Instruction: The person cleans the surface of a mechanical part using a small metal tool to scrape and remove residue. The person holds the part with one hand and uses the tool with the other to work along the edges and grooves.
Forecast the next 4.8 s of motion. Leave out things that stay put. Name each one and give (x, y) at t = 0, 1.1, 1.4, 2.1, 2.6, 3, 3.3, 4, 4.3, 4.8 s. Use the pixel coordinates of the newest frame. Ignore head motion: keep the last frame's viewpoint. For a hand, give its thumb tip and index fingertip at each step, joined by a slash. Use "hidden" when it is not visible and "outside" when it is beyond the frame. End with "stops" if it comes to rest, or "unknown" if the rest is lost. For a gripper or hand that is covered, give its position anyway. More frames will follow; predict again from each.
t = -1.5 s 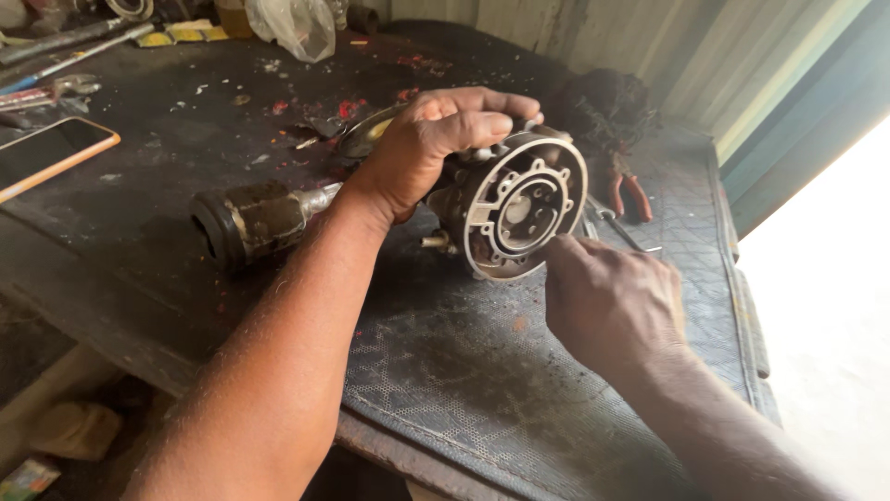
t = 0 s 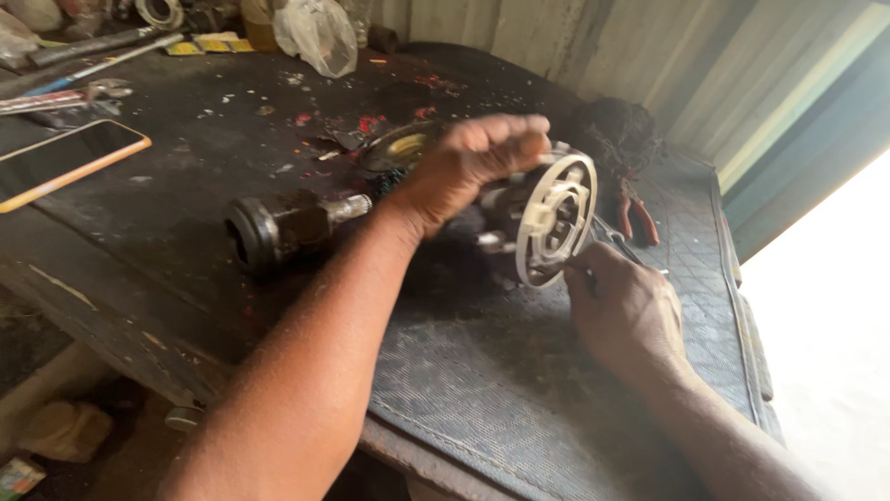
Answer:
round metal housing with ring grooves: (542, 217) (558, 223) (560, 222) (563, 226) (563, 230) (607, 289) (536, 205) (536, 234) (545, 252) (544, 259)
left hand: (535, 154)/(547, 138) (563, 183)/(583, 175) (564, 181)/(585, 172) (566, 186)/(588, 178) (585, 212)/(606, 200) (631, 292)/(641, 285) (517, 127)/(542, 145) (485, 176)/(497, 192) (490, 195)/(493, 209) (487, 178)/(498, 176)
right hand: (573, 269)/(573, 267) (573, 268)/(569, 260) (593, 281)/(577, 276) (588, 281)/(583, 292) (642, 267)/(639, 260) (677, 247)/(679, 247) (676, 254)/(672, 244) (672, 253)/(670, 245) (669, 252)/(664, 242) (664, 179)/(663, 172)

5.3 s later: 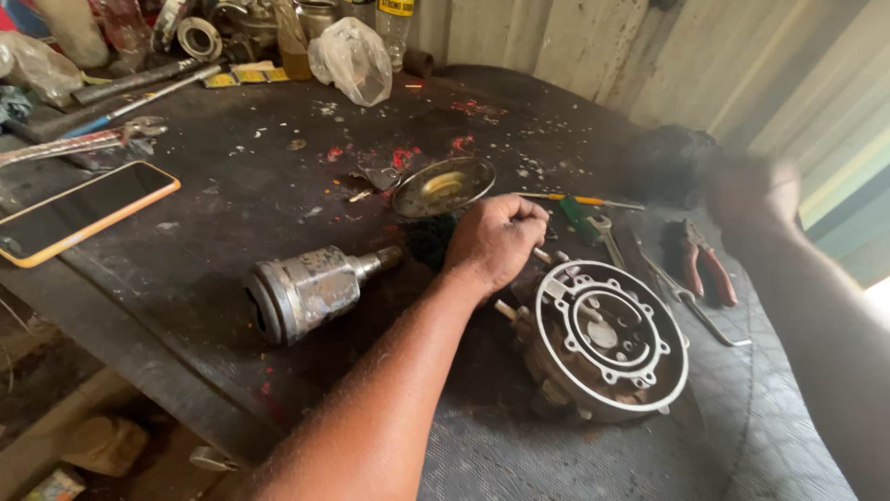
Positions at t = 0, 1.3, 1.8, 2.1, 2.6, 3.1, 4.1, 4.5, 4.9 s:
thin metal scraping pick: hidden hidden hidden hidden hidden hidden (676, 364) (674, 326) hidden
dark tangled cotton waste rag: (670, 167) (648, 185) (629, 198) (622, 197) (639, 194) stops
left hand: (539, 224)/(543, 224) (603, 234)/(600, 219) (588, 219)/(592, 217) (587, 211)/(586, 207) (571, 204)/(574, 204) (567, 231)/(561, 232) stops
right hand: (708, 169)/(708, 162) (618, 240)/(614, 222) (643, 232)/(643, 212) (644, 209)/(631, 194) (745, 177)/(736, 169) (836, 375)/(815, 371) (711, 370)/(711, 365) (691, 334)/(684, 316) (680, 336)/(678, 321)

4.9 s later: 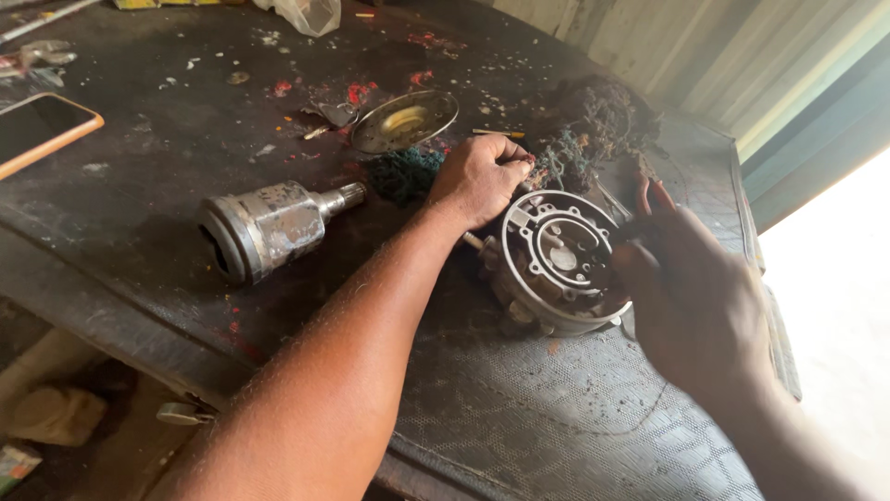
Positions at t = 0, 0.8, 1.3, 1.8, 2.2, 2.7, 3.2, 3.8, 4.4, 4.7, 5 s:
thin metal scraping pick: hidden hidden hidden (628, 235) (689, 240) (674, 254) (674, 261) hidden hidden hidden hidden
right hand: (626, 249)/(625, 237) (618, 256)/(612, 245) (615, 247)/(607, 233) (611, 244)/(605, 219) (683, 255)/(686, 221) (661, 259)/(663, 241) (653, 258)/(660, 253) (640, 233)/(641, 224) (630, 241)/(637, 232) (613, 273)/(609, 279) (624, 254)/(635, 242)

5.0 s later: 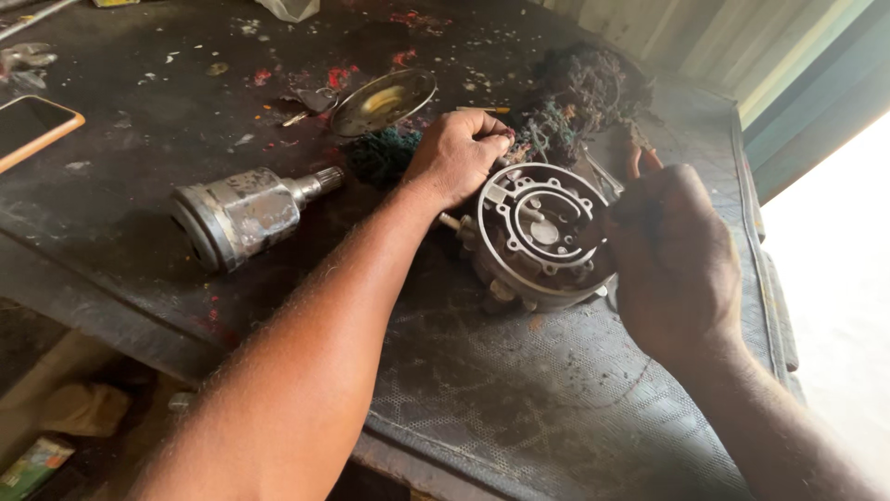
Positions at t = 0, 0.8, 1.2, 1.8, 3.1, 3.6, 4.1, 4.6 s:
left hand: (505, 141)/(502, 142) (506, 141)/(505, 140) (506, 141)/(503, 141) (504, 139)/(501, 141) (546, 165)/(543, 170) stops
right hand: (611, 224)/(621, 211) (631, 157)/(594, 200) (575, 266)/(573, 272) (656, 203)/(624, 241) (580, 250)/(584, 252) (645, 179)/(618, 219) (637, 213)/(627, 234) (622, 224)/(610, 240)

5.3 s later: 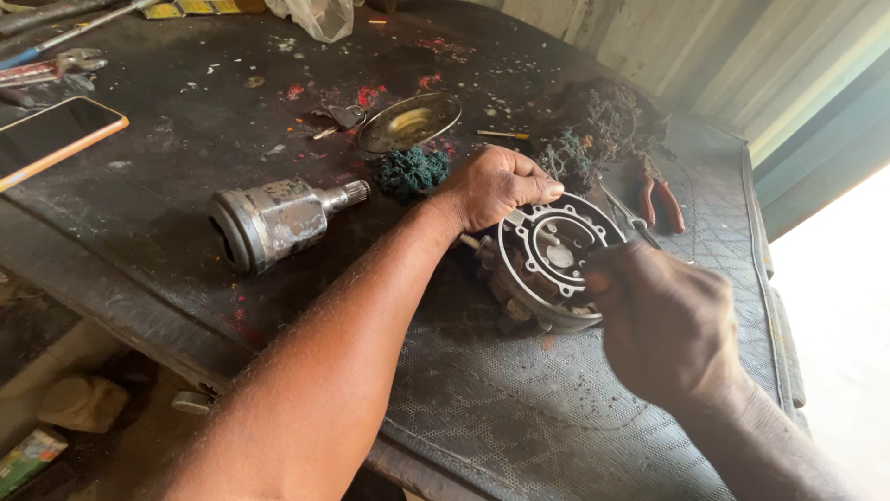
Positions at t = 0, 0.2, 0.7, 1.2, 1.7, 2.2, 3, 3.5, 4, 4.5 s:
right hand: (601, 262)/(600, 268) (599, 269)/(602, 264) (622, 248)/(614, 252) (649, 225)/(629, 242) (671, 272)/(638, 267) (635, 295)/(624, 300) (619, 255)/(615, 275) (634, 247)/(627, 266) (620, 214)/(618, 238) (601, 196)/(600, 223)

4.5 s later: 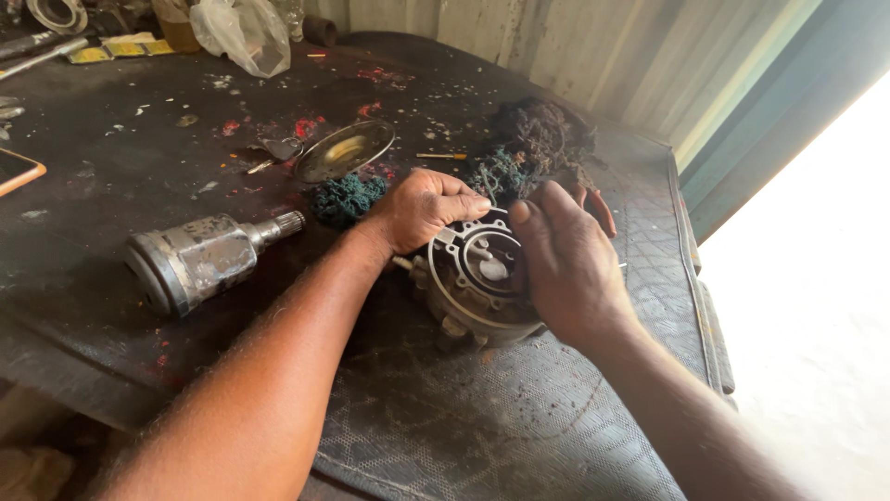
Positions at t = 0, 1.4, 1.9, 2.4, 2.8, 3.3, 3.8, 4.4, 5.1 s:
round metal housing with ring grooves: (491, 276) (491, 273) (489, 276) (489, 267) (477, 217) (555, 237) (452, 225) (429, 213) (431, 214)
thin metal scraping pick: hidden hidden hidden hidden (546, 243) (642, 203) (535, 236) (501, 249) (476, 245)
left hand: (482, 206)/(487, 215) (485, 204)/(486, 216) (494, 208)/(479, 233) (490, 212)/(471, 222) (490, 158)/(462, 115) (597, 264)/(586, 227) (452, 158)/(424, 149) (442, 145)/(413, 134) (443, 146)/(417, 136)
right hand: (520, 208)/(525, 233) (531, 201)/(532, 215) (528, 204)/(530, 216) (535, 199)/(542, 208) (581, 199)/(572, 202) (710, 185)/(685, 178) (570, 227)/(549, 199) (509, 257)/(513, 245) (488, 257)/(489, 261)

